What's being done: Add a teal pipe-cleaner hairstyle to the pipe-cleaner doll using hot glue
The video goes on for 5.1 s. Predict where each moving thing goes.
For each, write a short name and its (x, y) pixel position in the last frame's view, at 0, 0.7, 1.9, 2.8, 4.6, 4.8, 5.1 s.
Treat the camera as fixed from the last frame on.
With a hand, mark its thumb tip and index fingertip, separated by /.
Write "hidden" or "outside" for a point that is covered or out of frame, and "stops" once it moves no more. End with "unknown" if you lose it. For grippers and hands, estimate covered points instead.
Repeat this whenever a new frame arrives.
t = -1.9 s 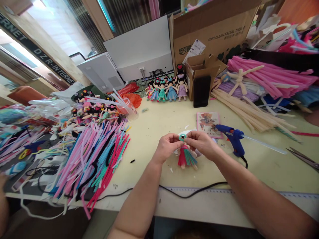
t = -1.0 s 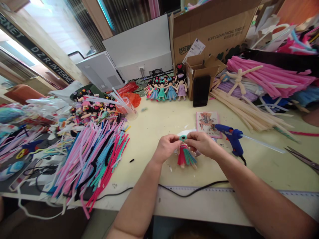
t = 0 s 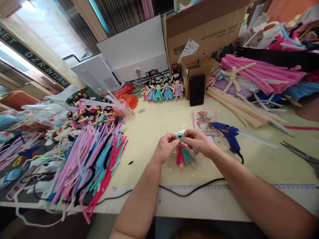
teal pipe cleaner piece: (179, 135) (180, 140) (179, 143) (179, 139) (168, 127) (168, 131) (164, 131)
large metal scissors: (305, 156) (305, 156) (305, 156) (305, 156) hidden (265, 221) (173, 189)
left hand: (181, 140)/(180, 140) (181, 143)/(182, 136) (181, 147)/(181, 139) (180, 141)/(179, 137) (166, 130)/(167, 130) (166, 132)/(167, 132) (163, 133)/(164, 133)
right hand: (181, 140)/(185, 141) (181, 142)/(186, 143) (181, 146)/(186, 148) (182, 142)/(183, 144) unknown

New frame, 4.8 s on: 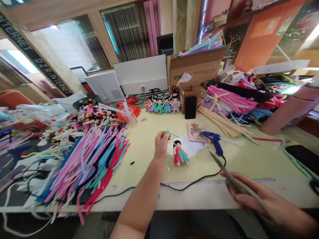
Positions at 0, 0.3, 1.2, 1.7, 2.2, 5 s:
teal pipe cleaner piece: (169, 133) (167, 133) (161, 131) (162, 131) (162, 131) (170, 134)
large metal scissors: (233, 181) (178, 161) (162, 147) (162, 147) (165, 146) (233, 151)
left hand: (169, 134)/(168, 134) (166, 134)/(166, 135) (160, 132)/(161, 134) (160, 132)/(161, 134) (161, 132)/(161, 134) (171, 134)/(170, 136)
right hand: (226, 191)/(215, 176) (181, 162)/(175, 159) (164, 146)/(162, 149) (164, 144)/(162, 148) (165, 145)/(163, 148) (206, 137)/(209, 140)

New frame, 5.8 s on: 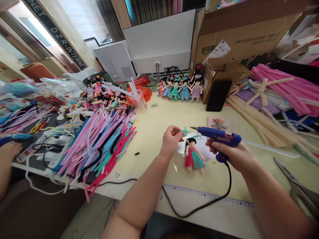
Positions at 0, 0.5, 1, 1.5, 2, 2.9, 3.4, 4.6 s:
teal pipe cleaner piece: (185, 131) (185, 131) (184, 131) (183, 132) (184, 133) (201, 145) (201, 143) (184, 130)
left hand: (185, 131)/(180, 131) (182, 133)/(181, 132) (181, 134)/(182, 134) (179, 135)/(180, 134) (181, 135)/(183, 135) (203, 149)/(201, 146) (198, 142)/(198, 144) (180, 134)/(184, 132)
right hand: (211, 142)/(209, 142) (209, 143)/(208, 143) (205, 144)/(205, 146) (206, 143)/(206, 145) (208, 142)/(208, 143) (206, 143)/(207, 130) (208, 140)/(210, 132) (209, 144)/(211, 135)

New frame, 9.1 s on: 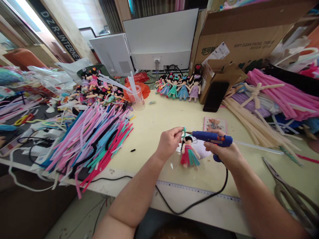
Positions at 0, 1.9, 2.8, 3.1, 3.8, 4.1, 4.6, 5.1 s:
teal pipe cleaner piece: (184, 131) (183, 130) (188, 132) (189, 133) (192, 133) stops
blue hot glue gun: (215, 139) (237, 142) stops
left hand: (182, 133)/(185, 130) (181, 132)/(184, 127) (189, 133)/(186, 133) (192, 134)/(188, 136) stops
right hand: (203, 142)/(206, 134) (230, 149)/(236, 147) (190, 135)/(194, 139) (191, 136)/(193, 140) (194, 135)/(198, 139) (194, 136)/(198, 140) (193, 137)/(197, 141) (192, 138)/(196, 142)

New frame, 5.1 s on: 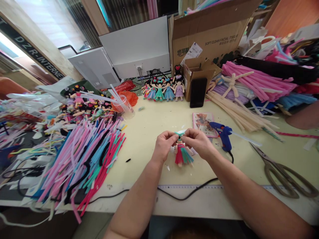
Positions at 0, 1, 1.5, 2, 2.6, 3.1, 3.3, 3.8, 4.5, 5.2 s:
left hand: (179, 135)/(177, 138) (178, 137)/(177, 136) (176, 134)/(178, 133) (179, 137)/(178, 136) (176, 135)/(173, 135) (173, 131)/(173, 135) (172, 131)/(170, 135) (173, 132)/(174, 136) (178, 136)/(176, 137) (179, 137)/(177, 137)

